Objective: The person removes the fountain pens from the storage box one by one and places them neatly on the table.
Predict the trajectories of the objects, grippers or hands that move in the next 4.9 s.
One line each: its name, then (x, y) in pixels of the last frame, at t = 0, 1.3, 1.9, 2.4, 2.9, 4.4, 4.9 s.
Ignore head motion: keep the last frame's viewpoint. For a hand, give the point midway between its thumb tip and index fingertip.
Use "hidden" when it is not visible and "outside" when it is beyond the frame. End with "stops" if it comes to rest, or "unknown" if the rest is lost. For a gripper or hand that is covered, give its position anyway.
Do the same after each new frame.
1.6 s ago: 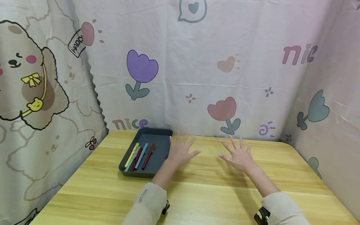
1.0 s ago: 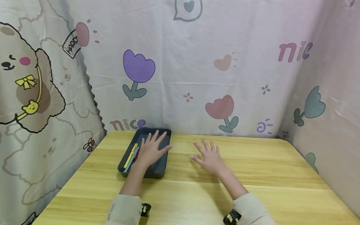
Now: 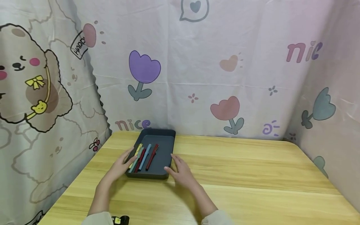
dark gray storage tray: (152, 154) (156, 155) (165, 156) (175, 158) (181, 159) (192, 163) (192, 163)
dark red fountain pen: (152, 157) (155, 158) (164, 160) (174, 162) (180, 163) (192, 167) (192, 168)
light blue fountain pen: (145, 157) (148, 158) (157, 159) (166, 162) (172, 163) (184, 167) (184, 167)
left hand: (130, 153) (131, 158) (141, 161) (151, 163) (158, 164) (170, 162) (170, 162)
right hand: (164, 162) (166, 166) (178, 168) (188, 171) (196, 172) (210, 178) (201, 163)

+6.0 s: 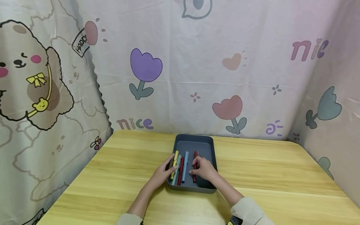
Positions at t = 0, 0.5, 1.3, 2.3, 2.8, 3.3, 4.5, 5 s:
dark red fountain pen: (195, 166) (196, 166) (195, 166) (198, 165) (197, 164) (203, 162) (223, 162) (224, 165)
right hand: (188, 171) (190, 170) (188, 170) (190, 167) (191, 165) (197, 161) (218, 161) (220, 164)

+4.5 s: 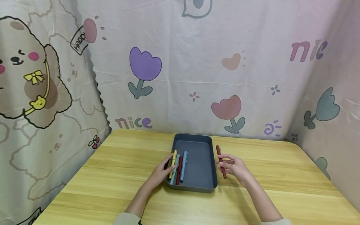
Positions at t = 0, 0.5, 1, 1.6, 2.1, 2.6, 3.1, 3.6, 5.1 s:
dark red fountain pen: (221, 162) (223, 164) (223, 166) (222, 169) stops
right hand: (217, 161) (218, 164) (219, 166) (217, 168) (218, 168) (218, 170) stops

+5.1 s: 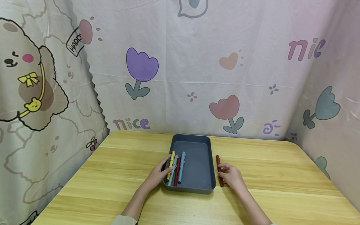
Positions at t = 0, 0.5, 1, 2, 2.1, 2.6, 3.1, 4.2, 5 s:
right hand: (216, 172) (217, 170) (210, 165) (177, 167) (177, 168) (175, 170) (176, 171) (178, 172) (181, 169)

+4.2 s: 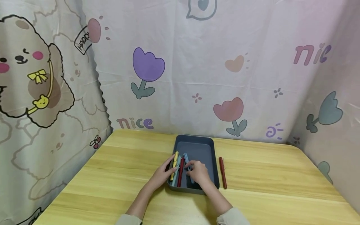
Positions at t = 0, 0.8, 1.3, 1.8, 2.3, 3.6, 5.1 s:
light blue fountain pen: (189, 167) (192, 166) (195, 166) (199, 164) (205, 165) (218, 167) (232, 171)
right hand: (182, 172) (185, 169) (188, 168) (192, 168) (199, 168) (212, 169) (228, 172)

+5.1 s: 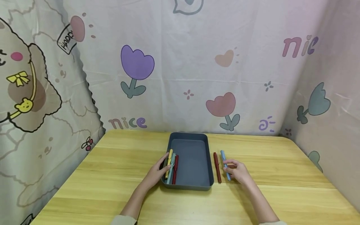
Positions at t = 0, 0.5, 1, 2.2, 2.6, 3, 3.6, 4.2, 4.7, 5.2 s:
right hand: (221, 167) (222, 168) (222, 168) (223, 169) (222, 170) (222, 170) (223, 170) (224, 166) (206, 163) (182, 164)

